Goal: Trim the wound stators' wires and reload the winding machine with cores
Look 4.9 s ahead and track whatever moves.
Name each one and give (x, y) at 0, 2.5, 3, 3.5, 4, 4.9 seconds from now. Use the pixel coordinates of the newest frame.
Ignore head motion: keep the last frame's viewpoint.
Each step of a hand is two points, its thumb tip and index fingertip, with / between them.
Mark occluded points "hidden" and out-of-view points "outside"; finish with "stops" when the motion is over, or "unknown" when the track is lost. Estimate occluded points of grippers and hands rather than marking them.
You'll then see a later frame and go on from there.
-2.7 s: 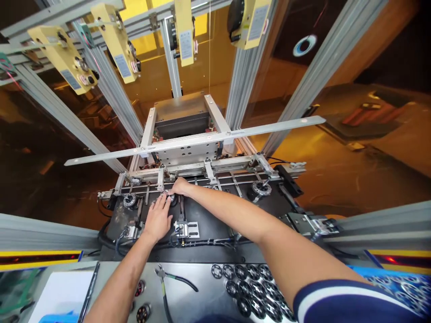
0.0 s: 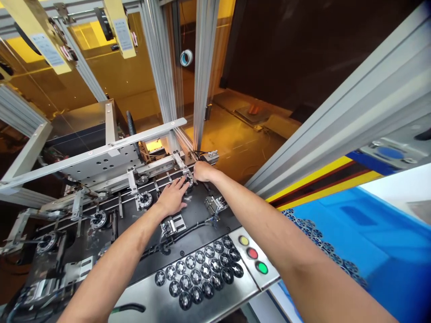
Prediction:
left hand: (183, 206)/(191, 184) outside/(125, 318) unknown

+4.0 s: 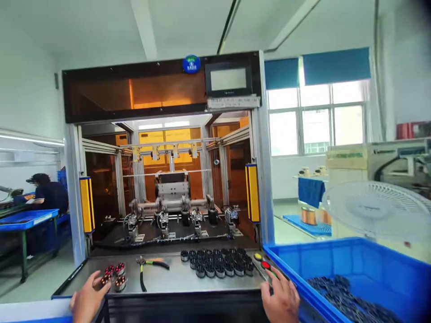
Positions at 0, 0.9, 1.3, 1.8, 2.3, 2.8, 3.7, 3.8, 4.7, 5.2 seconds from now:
copper-wound stator: (106, 279) outside outside outside outside outside outside outside outside outside
left hand: (109, 277)/(104, 272) outside/(98, 315) outside outside outside outside outside outside outside outside
right hand: (267, 282)/(265, 273) (263, 293)/(266, 281) outside outside outside outside outside outside outside outside

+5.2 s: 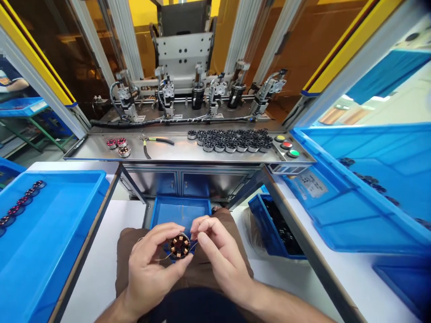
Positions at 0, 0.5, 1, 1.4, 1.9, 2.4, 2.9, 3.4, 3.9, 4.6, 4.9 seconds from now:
copper-wound stator: (180, 246) (183, 247) (179, 244) (179, 246) (176, 250) (177, 252) (185, 259) (186, 255) (186, 247) (188, 241) (188, 256)
left hand: (184, 253)/(181, 233) (186, 254)/(183, 234) (189, 254)/(183, 230) (188, 257)/(181, 232) (183, 261)/(183, 235) (184, 261)/(184, 235) (196, 280)/(198, 248) (203, 271)/(186, 240) (192, 269)/(188, 229) (168, 258)/(182, 243) (168, 272)/(181, 242)
right hand: (199, 236)/(199, 239) (198, 234)/(201, 245) (195, 246)/(197, 243) (197, 245)/(197, 252) (201, 251)/(196, 246) (200, 267)/(192, 269) (194, 284)/(184, 280) (210, 264)/(199, 262) (204, 249)/(198, 256) (206, 236)/(202, 250) (207, 250)/(201, 258)

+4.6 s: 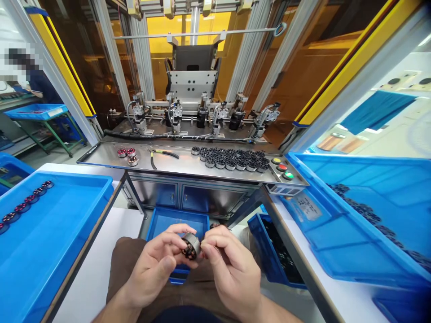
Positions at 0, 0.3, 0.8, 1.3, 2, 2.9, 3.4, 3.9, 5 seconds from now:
copper-wound stator: (191, 246) (190, 259) (191, 253) (196, 259) (196, 262) (201, 268) (196, 265) (198, 293) (201, 273)
left hand: (173, 259)/(185, 247) (173, 269)/(184, 246) (192, 276)/(189, 251) (197, 275)/(189, 245) (196, 297)/(187, 243) (198, 268)/(207, 254) (197, 289)/(194, 254) (183, 265)/(209, 289) (181, 239)/(202, 252)
right hand: (207, 243)/(203, 255) (207, 255)/(201, 262) (208, 251)/(206, 265) (202, 245)/(204, 264) (210, 257)/(208, 266) (214, 286)/(210, 259) (218, 273)/(209, 278) (217, 282)/(204, 293) (218, 257)/(214, 267)

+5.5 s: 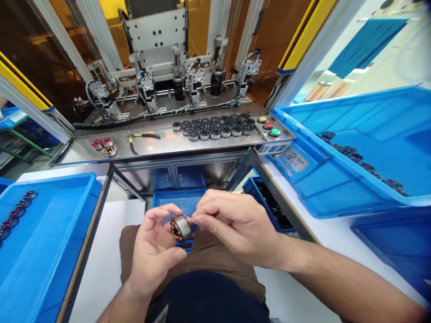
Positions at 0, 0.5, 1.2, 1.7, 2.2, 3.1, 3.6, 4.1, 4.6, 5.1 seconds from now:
copper-wound stator: (181, 228) (176, 222) (173, 228) (181, 233) (181, 234) (172, 257) (129, 250) (96, 251) (105, 253) (152, 231)
wire cutters with green-black handles: (137, 139) (137, 139) (137, 139) (137, 139) (137, 139) (137, 139) (137, 139) (134, 147) (155, 150) (186, 261)
left hand: (184, 248)/(171, 212) (179, 237)/(170, 218) (176, 244)/(167, 227) (191, 250)/(184, 219) (188, 248)/(183, 220) (174, 264)/(178, 247) (137, 258)/(129, 242) (102, 261)/(95, 240) (112, 262)/(102, 243) (155, 241)/(148, 221)
right hand: (195, 218)/(196, 229) (190, 216)/(195, 234) (188, 223)/(167, 239) (190, 241)/(181, 225) (198, 235)/(201, 247) (201, 233)/(199, 231) (143, 199)/(142, 191) (133, 155)/(136, 148) (157, 146)/(146, 157) (195, 288)/(178, 247)

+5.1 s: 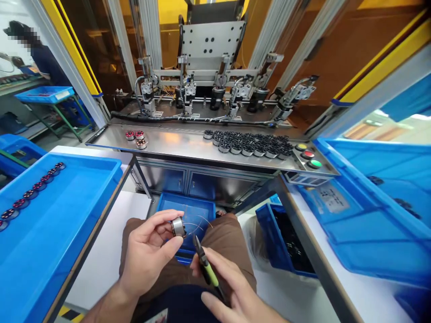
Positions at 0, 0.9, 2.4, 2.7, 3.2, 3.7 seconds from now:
copper-wound stator: (178, 227) (181, 231) (181, 240) stops
wire cutters with green-black handles: (207, 267) (207, 266) (203, 259) (211, 250) (211, 259) (210, 270)
left hand: (179, 237)/(177, 216) (183, 242)/(181, 220) (178, 250)/(183, 240) (176, 250)/(174, 227) (177, 247)/(186, 234) (177, 251)/(175, 238)
right hand: (208, 298)/(199, 250) (211, 283)/(195, 250) (209, 273)/(194, 242) (213, 268)/(198, 235) unknown

